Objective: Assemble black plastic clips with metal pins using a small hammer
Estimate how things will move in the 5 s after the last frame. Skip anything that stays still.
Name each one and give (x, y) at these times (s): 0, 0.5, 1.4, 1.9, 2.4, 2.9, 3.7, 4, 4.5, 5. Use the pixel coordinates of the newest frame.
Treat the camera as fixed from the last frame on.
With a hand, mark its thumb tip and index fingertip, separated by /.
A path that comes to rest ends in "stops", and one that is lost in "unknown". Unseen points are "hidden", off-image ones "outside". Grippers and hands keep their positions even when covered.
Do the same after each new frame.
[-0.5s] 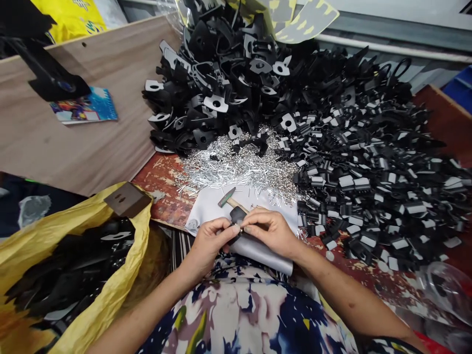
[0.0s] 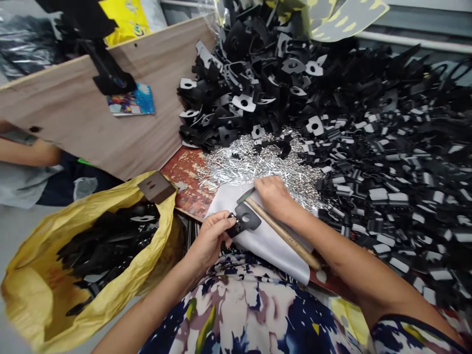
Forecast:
small hammer with wooden handle: (274, 225) (274, 225) (253, 210) (266, 219) (248, 232) (274, 221) stops
black plastic clip with holed plate: (244, 219) (240, 219) (224, 234) (221, 233) (219, 235) (228, 232) hidden hidden hidden hidden
black plastic clip with holed plate: hidden hidden hidden hidden hidden hidden (282, 140) (273, 164) (249, 199) (252, 205)
small black plastic clip piece: hidden hidden hidden hidden hidden hidden hidden hidden (366, 158) (295, 180)
left hand: (237, 220)/(231, 230) (239, 207)/(242, 217) (221, 234)/(216, 223) (216, 222)/(226, 227) (213, 222)/(223, 228) (218, 219)/(224, 213) (234, 221)/(234, 222) (257, 205)/(248, 185) (247, 202)/(246, 217) (250, 211)/(249, 221)
right hand: (264, 190)/(257, 192) (246, 216)/(247, 220) (251, 230)/(249, 226) (286, 246)/(275, 223) (271, 251)/(258, 230) (239, 251)/(232, 248) (288, 137)/(286, 131) (275, 161)/(271, 162) (368, 155)/(359, 154) (290, 184)/(284, 176)

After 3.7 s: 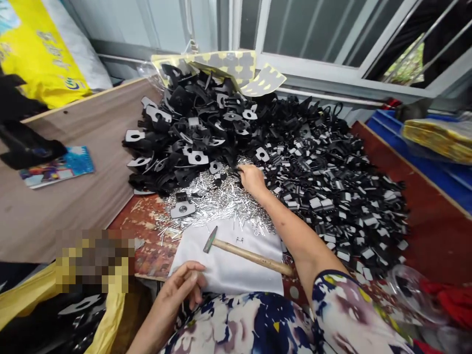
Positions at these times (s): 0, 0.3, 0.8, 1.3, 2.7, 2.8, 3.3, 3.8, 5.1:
black plastic clip with holed plate: (236, 174) (230, 200) (213, 241) (216, 248) (210, 251) (213, 253) (216, 251) (213, 245) (187, 273)
small black plastic clip piece: hidden hidden (299, 178) (251, 210) (209, 261) (212, 263) hidden hidden hidden
left hand: (199, 272)/(202, 270) (218, 249)/(209, 228) (210, 247)/(213, 261) (214, 256)/(215, 265) (211, 264)/(211, 266) (217, 263)/(216, 267) (220, 260)/(212, 274) (208, 253)/(207, 263) (193, 278)/(185, 266)
right hand: (240, 171)/(237, 166) (231, 197)/(228, 197) (300, 176)/(295, 176) (248, 216)/(241, 209) (242, 240)/(243, 242) (239, 242)/(240, 247) (237, 244)/(228, 240) (237, 221)/(238, 226) (210, 269)/(204, 266)

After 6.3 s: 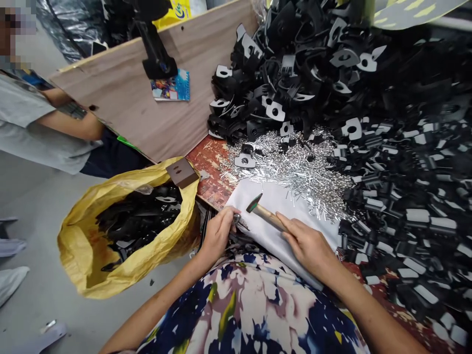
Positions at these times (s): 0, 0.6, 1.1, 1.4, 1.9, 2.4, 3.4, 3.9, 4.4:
small hammer with wooden handle: (273, 219) (294, 223) stops
black plastic clip with holed plate: (237, 221) (413, 182) hidden hidden hidden hidden hidden hidden hidden
black plastic clip with holed plate: (245, 159) (245, 158) (245, 178) (246, 190) (281, 210) (287, 218) (280, 230) (258, 215) (257, 199)
small black plastic clip piece: hidden hidden (358, 193) (360, 196) (308, 205) (293, 217) hidden hidden hidden
left hand: (232, 211)/(239, 215) (254, 161)/(254, 148) unknown
right hand: (285, 233)/(275, 215) (409, 203)/(396, 199) (366, 204)/(354, 190) (363, 199)/(353, 193) (313, 207)/(303, 204) (301, 221)/(290, 210) (292, 255)/(292, 256) (269, 205)/(273, 210) (289, 199)/(285, 199)

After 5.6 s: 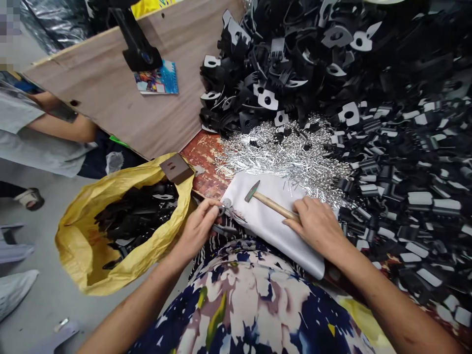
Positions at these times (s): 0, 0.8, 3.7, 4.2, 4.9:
small hammer with wooden handle: (279, 207) (287, 221) (304, 218) stops
black plastic clip with holed plate: (224, 209) (242, 218) hidden hidden hidden
black plastic clip with holed plate: hidden hidden (270, 151) (302, 208) (282, 200)
small black plastic clip piece: hidden hidden (368, 179) (303, 204) (278, 207)
left hand: (222, 207)/(224, 208) (240, 213)/(250, 216) (274, 144)/(266, 152) (306, 211)/(301, 214) (280, 211)/(277, 211)
right hand: (285, 214)/(291, 213) (304, 244)/(294, 222) (371, 183)/(359, 176) (312, 204)/(303, 200) (308, 183)/(298, 180)

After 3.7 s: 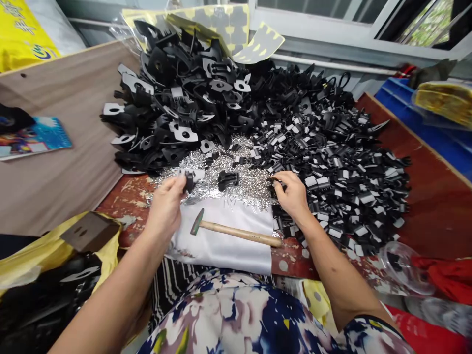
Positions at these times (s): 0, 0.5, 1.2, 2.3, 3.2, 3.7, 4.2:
black plastic clip with holed plate: (190, 182) (227, 224) (212, 223) (213, 228) (188, 229) (187, 230) (176, 236)
small black plastic clip piece: (274, 180) (227, 220) (209, 232) hidden hidden hidden hidden
left hand: (190, 177)/(189, 184) (225, 228)/(228, 230) (210, 235)/(211, 235) (209, 233)/(203, 244) (185, 220)/(191, 228) (186, 219)/(189, 227) (184, 244)/(174, 238)
right hand: (277, 182)/(269, 179) (236, 217)/(227, 217) (237, 197)/(229, 197) (235, 203)/(236, 208) (197, 222)/(189, 220) (189, 227)/(188, 227) (184, 237)/(195, 243)

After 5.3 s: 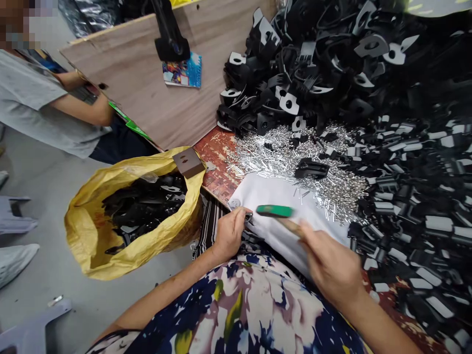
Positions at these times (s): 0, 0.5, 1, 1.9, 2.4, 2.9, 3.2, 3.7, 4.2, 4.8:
small hammer with wooden handle: (289, 223) (288, 214) (302, 233) stops
black plastic clip with holed plate: (247, 217) (227, 229) hidden hidden hidden hidden hidden hidden hidden hidden
black plastic clip with holed plate: (311, 169) (311, 169) (314, 170) (280, 211) (305, 229) (307, 222) (295, 214) (283, 205) (302, 207) (285, 205)
small black plastic clip piece: hidden hidden hidden (403, 283) (411, 261) (310, 225) (298, 220) (284, 211) hidden hidden
left hand: (246, 212)/(253, 216) (219, 201)/(229, 208) unknown
right hand: (305, 242)/(296, 220) (295, 226)/(290, 213) (327, 176)/(326, 159) (393, 277)/(381, 275) (409, 273)/(399, 257) (316, 229)/(305, 216) (311, 219)/(298, 209) (327, 191)/(323, 194) (320, 226)/(311, 228) (303, 204)/(301, 204)

